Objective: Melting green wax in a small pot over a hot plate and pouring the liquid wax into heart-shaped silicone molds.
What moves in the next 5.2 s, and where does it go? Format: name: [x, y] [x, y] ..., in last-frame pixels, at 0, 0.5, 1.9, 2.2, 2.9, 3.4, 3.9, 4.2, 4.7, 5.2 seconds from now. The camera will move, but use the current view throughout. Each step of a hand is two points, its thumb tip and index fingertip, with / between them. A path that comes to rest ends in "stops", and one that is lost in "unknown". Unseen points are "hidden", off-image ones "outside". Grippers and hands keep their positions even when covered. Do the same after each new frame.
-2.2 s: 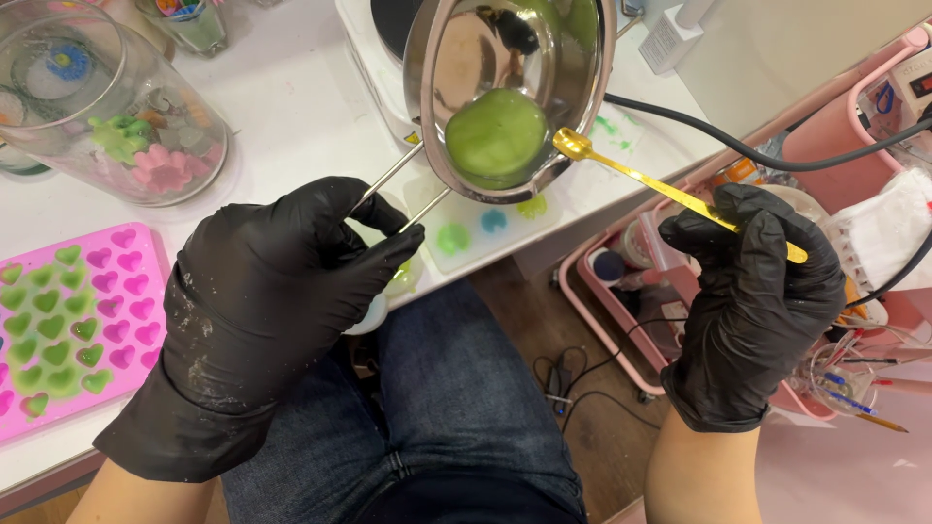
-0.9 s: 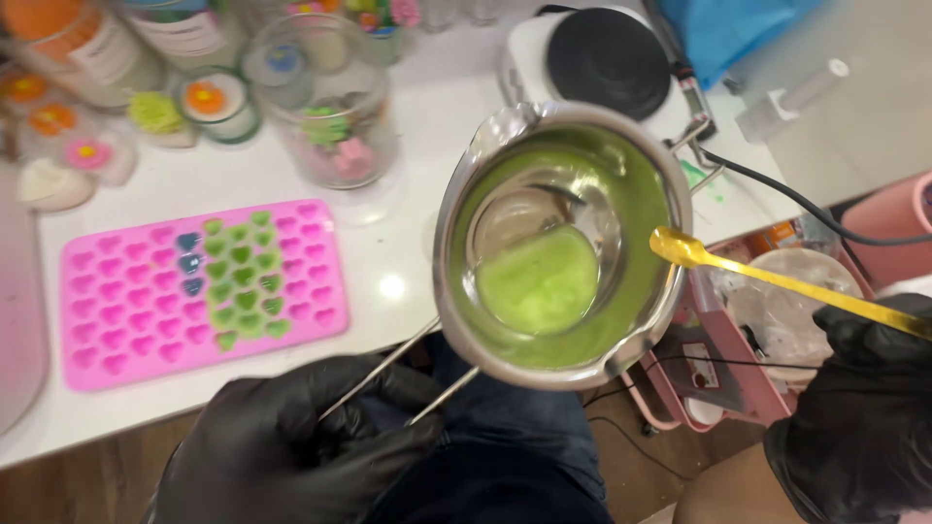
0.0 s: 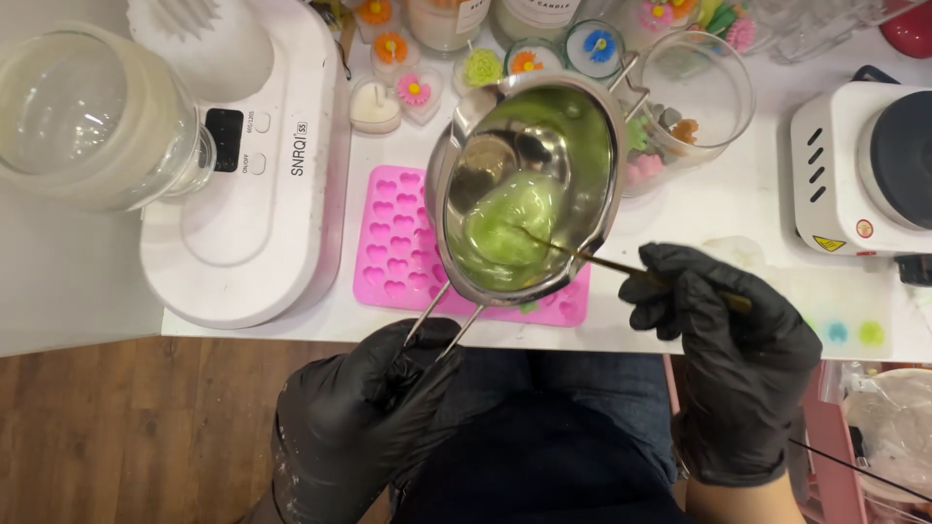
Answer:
stainless steel melting pot: [527, 186] [477, 150] [534, 191] [538, 195] [555, 195] [561, 193] [563, 190] [550, 188] stops
long gold stirring spoon: [629, 269] [633, 230] [660, 264] [662, 265] [664, 263] [664, 259] stops
left hand: [454, 365]/[431, 326] [420, 324]/[408, 288] [412, 315]/[402, 288] [411, 301]/[400, 273] [359, 240]/[354, 224] [390, 251]/[385, 235] [390, 261]/[385, 243] [403, 285]/[394, 254] [417, 300]/[406, 266] [418, 300]/[407, 262]
right hand: [682, 270]/[665, 250] [697, 243]/[671, 228] [726, 279]/[712, 266] [731, 281]/[713, 269] [733, 277]/[717, 267] [733, 273]/[716, 267] [739, 272]/[722, 261] stops

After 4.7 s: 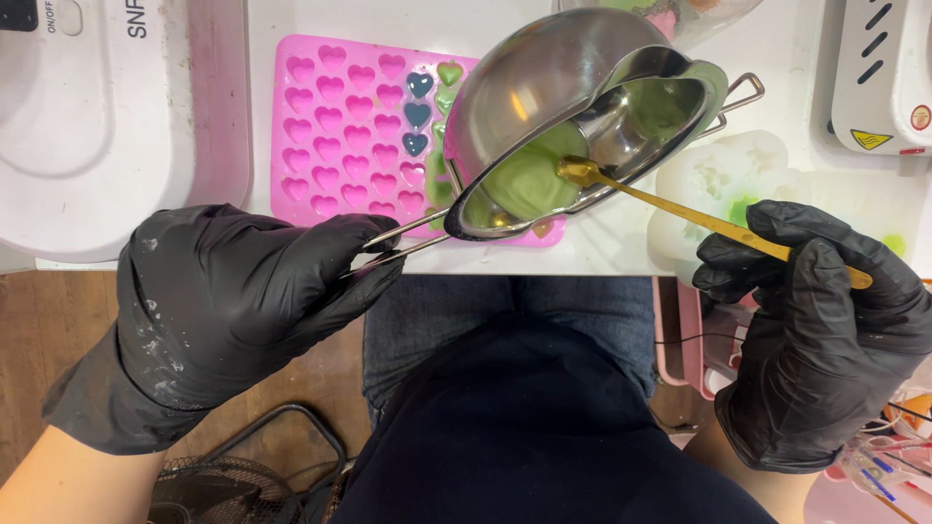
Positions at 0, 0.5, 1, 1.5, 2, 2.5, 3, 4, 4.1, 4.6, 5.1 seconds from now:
stainless steel melting pot: [580, 124] [582, 124] [585, 125] [589, 126] [585, 121] [581, 103] [560, 100] stops
long gold stirring spoon: [715, 224] [716, 225] [716, 224] [718, 225] [716, 223] [721, 224] [708, 222] [710, 221] [714, 222] [711, 203] [713, 192]
left hand: [390, 267]/[375, 222] [391, 266]/[376, 216] [393, 266]/[381, 217] [395, 266]/[385, 218] [394, 258]/[383, 211] [374, 243]/[360, 193] [369, 243]/[355, 202] [373, 248]/[359, 204] [373, 247]/[358, 201] [368, 244]/[355, 197] [376, 252]/[364, 200]
right hand: [811, 253]/[783, 236] [814, 253]/[787, 236] [809, 254]/[787, 237] [810, 257]/[787, 238] [812, 254]/[787, 234] [822, 256]/[796, 238] [803, 252]/[783, 234] [801, 249]/[778, 233] [804, 248]/[779, 231] [801, 244]/[775, 221] [804, 236]/[772, 214]

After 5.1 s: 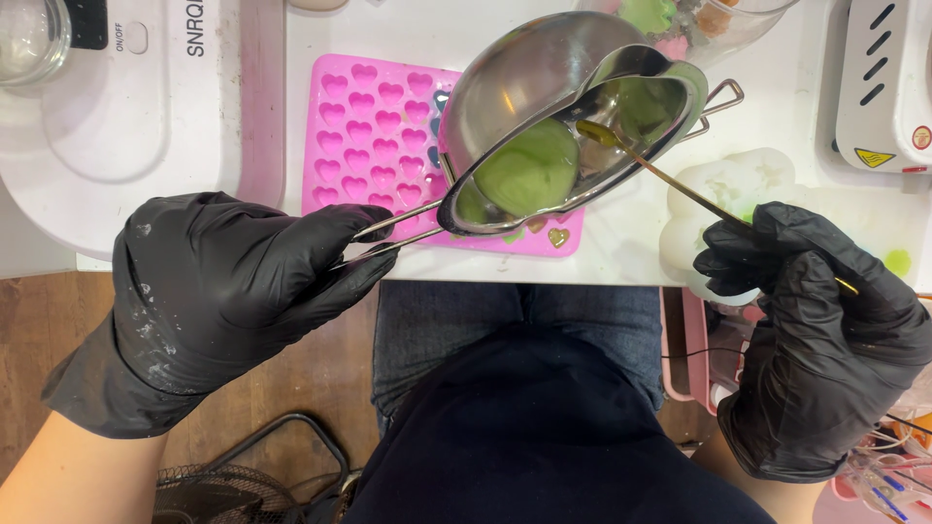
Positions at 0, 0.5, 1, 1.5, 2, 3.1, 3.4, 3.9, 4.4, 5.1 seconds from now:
stainless steel melting pot: [568, 122] [572, 122] [574, 115] [587, 99] [603, 115] [613, 116] [616, 111] [605, 102] [594, 99] [594, 97]
long gold stirring spoon: [715, 208] [718, 209] [724, 212] [731, 217] [729, 225] stops
left hand: [390, 260]/[382, 210] [391, 250]/[381, 209] [392, 245]/[380, 203] [394, 238]/[400, 192] [412, 241]/[409, 191] [420, 239]/[409, 191] [418, 239]/[411, 189] [411, 232]/[401, 179] [397, 222]/[389, 173] [388, 219]/[384, 173]
right hand: [802, 251]/[772, 230] [804, 252]/[777, 230] [807, 257]/[784, 231] [819, 257]/[787, 235] [811, 269]/[791, 243] [811, 266]/[790, 244] [813, 272]/[790, 244] [805, 268]/[785, 243] [803, 266]/[780, 242] [808, 269]/[791, 243]

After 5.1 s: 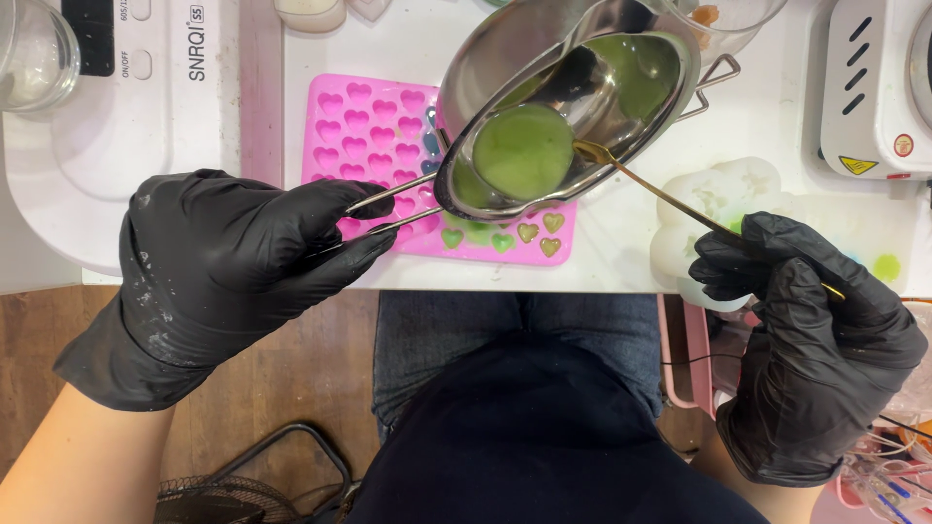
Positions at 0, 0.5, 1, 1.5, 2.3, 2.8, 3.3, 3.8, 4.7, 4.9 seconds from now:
stainless steel melting pot: [568, 102] [555, 102] [554, 101] [555, 100] [557, 97] [563, 92] [589, 87] stops
left hand: [377, 228]/[370, 184] [374, 230]/[365, 188] [377, 227]/[360, 189] [378, 226]/[359, 191] [380, 222]/[361, 183] [370, 219]/[356, 176] [383, 213]/[378, 173] [385, 211]/[371, 165] [383, 203]/[367, 164] [384, 202]/[366, 163]
right hand: [787, 259]/[771, 235] [774, 253]/[748, 232] [767, 253]/[745, 231] [773, 250]/[749, 227] [772, 239]/[745, 223] [776, 254]/[758, 231] [779, 253]/[764, 234] [781, 265]/[770, 241] [779, 267]/[768, 241] [777, 258]/[764, 243]

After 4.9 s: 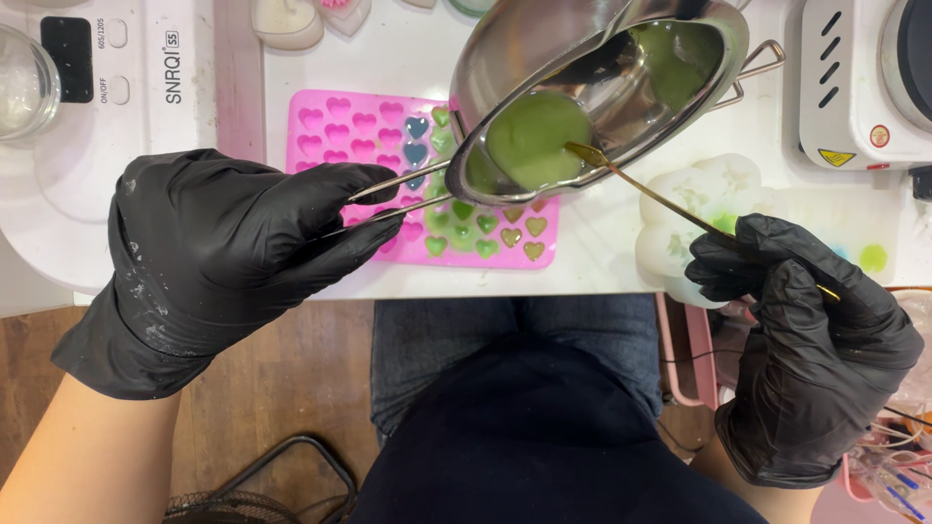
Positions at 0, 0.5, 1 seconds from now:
long gold stirring spoon: [702, 224] [705, 222] [740, 229]
right hand: [782, 253]/[768, 238] [790, 257]/[772, 237] [839, 266]/[820, 250]

